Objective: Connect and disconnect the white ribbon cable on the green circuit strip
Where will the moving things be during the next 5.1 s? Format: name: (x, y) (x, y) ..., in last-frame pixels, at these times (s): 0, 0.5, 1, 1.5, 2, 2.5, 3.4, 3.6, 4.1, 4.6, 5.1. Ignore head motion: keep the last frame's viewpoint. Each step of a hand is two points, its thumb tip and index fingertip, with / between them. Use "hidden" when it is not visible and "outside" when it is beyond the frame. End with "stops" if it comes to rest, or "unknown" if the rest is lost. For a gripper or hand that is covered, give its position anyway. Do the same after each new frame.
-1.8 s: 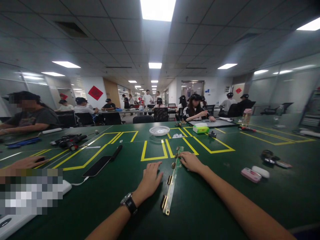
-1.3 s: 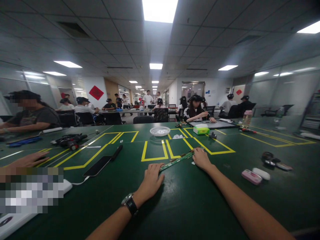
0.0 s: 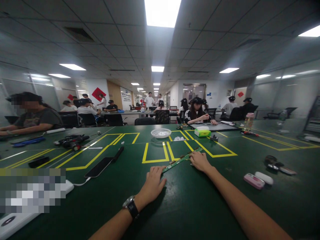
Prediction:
green circuit strip: (177, 162) (177, 165) (178, 161) (175, 187) (174, 188) (174, 187) (160, 185) (158, 184) stops
white ribbon cable: hidden (193, 168) (192, 168) (202, 171) (202, 171) (202, 171) (202, 171) (201, 172) (199, 174) (181, 186) (174, 193)
left hand: (165, 178)/(167, 168) (166, 179)/(167, 168) (166, 179)/(167, 169) (164, 175)/(166, 168) (164, 174)/(165, 167) (163, 174)/(165, 167) (165, 169)/(166, 168) (164, 171)/(165, 166) (161, 170)/(161, 164) (159, 166)/(159, 163) (160, 166)/(160, 164)
right hand: (191, 157)/(190, 158) (193, 158)/(190, 159) (191, 159)/(187, 158) (170, 176)/(169, 167) (168, 182)/(169, 174) (169, 177)/(170, 176) (175, 166)/(170, 165) (188, 160)/(189, 157) (190, 162)/(193, 159) (168, 169)/(171, 173) (164, 171)/(166, 179)

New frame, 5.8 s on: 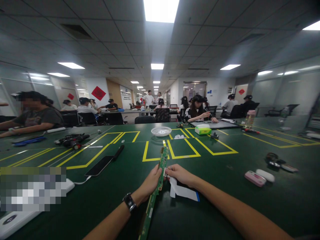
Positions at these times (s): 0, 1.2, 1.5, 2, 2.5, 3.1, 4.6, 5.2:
green circuit strip: (158, 183) (183, 171) (184, 169) (183, 171) (175, 184) (162, 182) (156, 184) (156, 182)
white ribbon cable: (181, 190) (215, 176) (221, 173) (208, 169) (208, 169) (208, 169) (173, 189) (173, 189)
left hand: (165, 168)/(167, 167) (162, 171)/(161, 163) (164, 173)/(163, 164) (164, 172)/(164, 164) (163, 170)/(163, 164) (162, 164)/(164, 164) (161, 165)/(160, 161) (159, 165)/(159, 161)
right hand: (164, 170)/(166, 179) (194, 154)/(195, 153) (192, 156)/(190, 154) (181, 161)/(182, 158) (171, 175)/(172, 169) (170, 169)/(166, 166) (165, 167)/(168, 175) (164, 168)/(168, 174)

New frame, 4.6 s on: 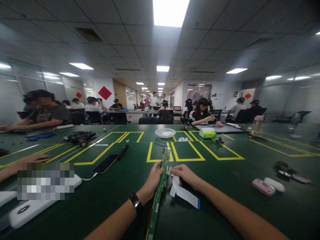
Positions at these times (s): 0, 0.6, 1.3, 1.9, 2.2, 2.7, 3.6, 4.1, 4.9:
green circuit strip: (161, 185) (161, 183) (164, 182) (180, 186) (194, 181) (194, 181) (185, 189) (187, 191) (165, 184)
white ribbon cable: (182, 192) (183, 191) (189, 190) (199, 178) (211, 173) (217, 171) stops
left hand: (166, 167)/(165, 163) (164, 167)/(164, 162) (169, 169)/(169, 165) (169, 174)/(167, 166) (170, 176)/(169, 167) (173, 180)/(173, 170) (172, 176)/(172, 167) (172, 176)/(172, 168) (173, 173)/(173, 165)
right hand: (170, 170)/(173, 177) (170, 170)/(173, 177) (170, 171)/(173, 179) (186, 164)/(187, 168) (198, 160)/(198, 159) (191, 162)/(188, 158) (178, 170)/(180, 167) (181, 171)/(181, 171) (186, 163)/(181, 160)

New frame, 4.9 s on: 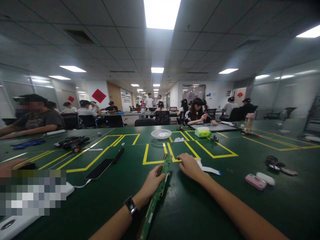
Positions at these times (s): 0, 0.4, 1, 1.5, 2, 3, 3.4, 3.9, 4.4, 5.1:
green circuit strip: (161, 186) (159, 184) (158, 185) (158, 185) (158, 185) (160, 185) (177, 184) (184, 177) (182, 175) (181, 176)
white ribbon cable: (207, 169) (218, 170) (188, 182) (179, 192) (179, 193) (183, 193) (194, 175) (215, 172) stops
left hand: (169, 174)/(169, 166) (163, 171)/(162, 163) (164, 170)/(162, 163) (163, 169)/(163, 165) (163, 169)/(163, 165) (166, 171)/(166, 169) (161, 174)/(160, 164) (164, 178)/(164, 166) (168, 181)/(169, 169) (169, 183)/(170, 170)
right hand: (181, 163)/(177, 160) (195, 161)/(194, 160) (175, 168)/(179, 169) (167, 173)/(172, 179) (166, 174)/(171, 181) (167, 175)/(169, 179) (186, 162)/(188, 165) (189, 161)/(188, 160) (186, 162)/(183, 158) (190, 161)/(187, 160)

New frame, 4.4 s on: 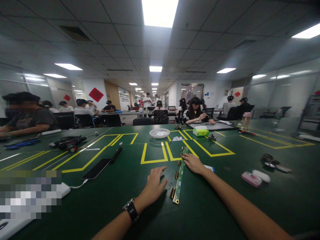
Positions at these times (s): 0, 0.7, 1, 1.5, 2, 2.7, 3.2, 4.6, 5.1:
green circuit strip: (180, 173) (179, 174) (175, 181) (175, 181) (175, 180) (177, 186) (177, 187) (159, 186) (159, 185)
white ribbon cable: (210, 169) (211, 170) (192, 174) (193, 174) (208, 177) (208, 177) (208, 177) (201, 175) (181, 189)
left hand: (165, 180)/(167, 168) (167, 182)/(168, 169) (166, 182)/(168, 169) (167, 181)/(169, 169) (167, 181)/(169, 169) (165, 179)/(167, 168) (165, 179)/(167, 168) (161, 168)/(162, 168) (160, 166)/(162, 165)
right hand: (184, 160)/(181, 156) (188, 159)/(185, 159) (186, 161)/(183, 163) (187, 162)/(180, 162) (181, 162)/(177, 158) (175, 166)/(177, 162) (176, 165)/(177, 163) (189, 167)/(186, 163) (169, 169)/(172, 172)

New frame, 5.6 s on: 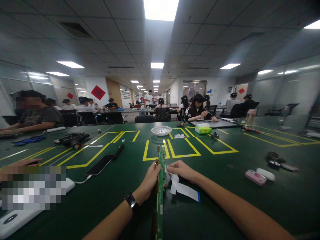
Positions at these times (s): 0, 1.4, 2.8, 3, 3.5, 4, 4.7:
green circuit strip: (161, 183) (182, 175) (178, 185) (178, 185) (178, 186) (180, 187) (160, 183)
white ribbon cable: (182, 188) (199, 169) (206, 168) stops
left hand: (163, 164)/(164, 164) (164, 171)/(163, 162) (166, 173)/(166, 164) (166, 172)/(166, 164) (167, 174)/(168, 165) (168, 174)/(168, 165) (166, 167)/(166, 162)
right hand: (167, 169)/(170, 175) (190, 157)/(191, 155) (174, 168)/(175, 164) (175, 167)/(176, 163) (177, 164)/(178, 162) (178, 166)/(177, 166) (182, 162)/(179, 159)

